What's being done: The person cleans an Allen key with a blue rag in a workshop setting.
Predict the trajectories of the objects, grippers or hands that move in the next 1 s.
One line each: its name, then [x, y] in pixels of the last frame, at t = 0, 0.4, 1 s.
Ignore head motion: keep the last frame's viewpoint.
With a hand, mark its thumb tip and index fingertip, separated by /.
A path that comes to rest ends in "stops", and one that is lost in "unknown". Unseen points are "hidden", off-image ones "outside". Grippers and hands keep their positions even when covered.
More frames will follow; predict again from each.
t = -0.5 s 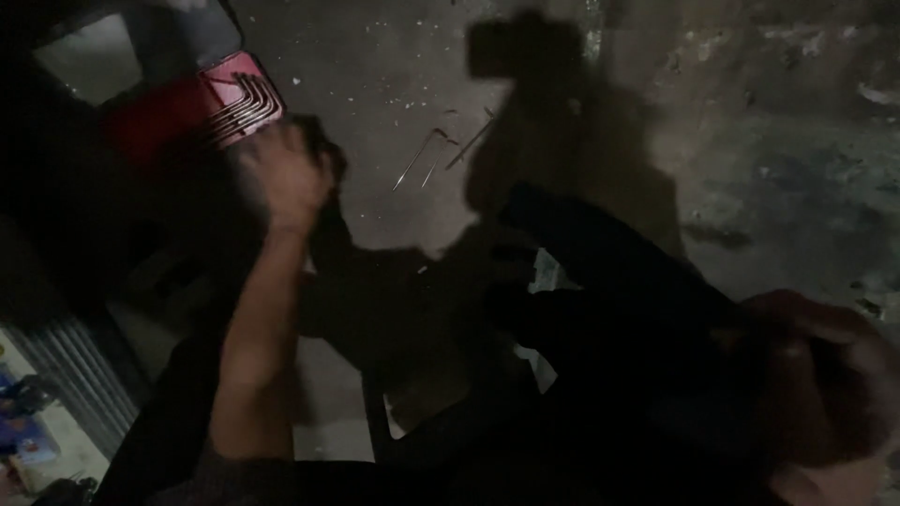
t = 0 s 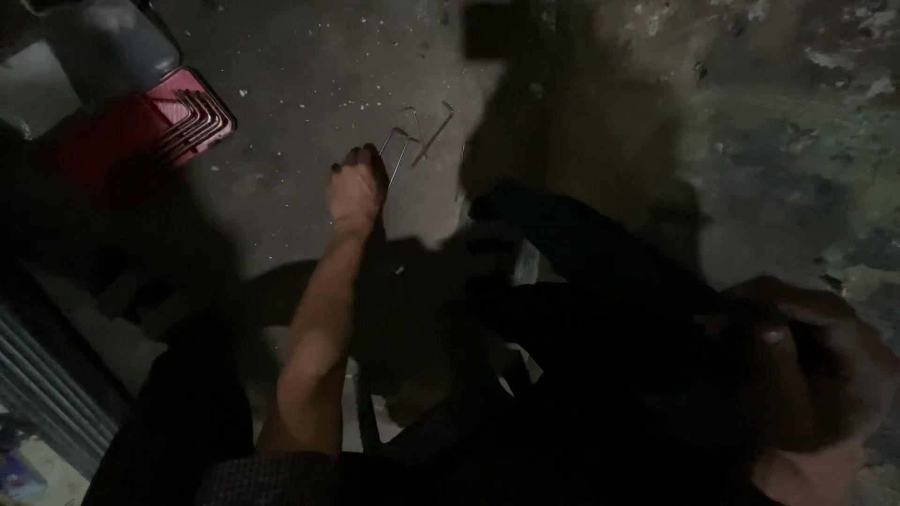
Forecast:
metal Allen key: [382, 149] [390, 141] [392, 122]
blue rag: [619, 274] [633, 270] [596, 264]
left hand: [366, 174]/[365, 154] [366, 171]/[364, 179] [383, 127]/[392, 119]
right hand: [820, 314]/[846, 398] [801, 381]/[802, 298] [765, 289]/[729, 279]

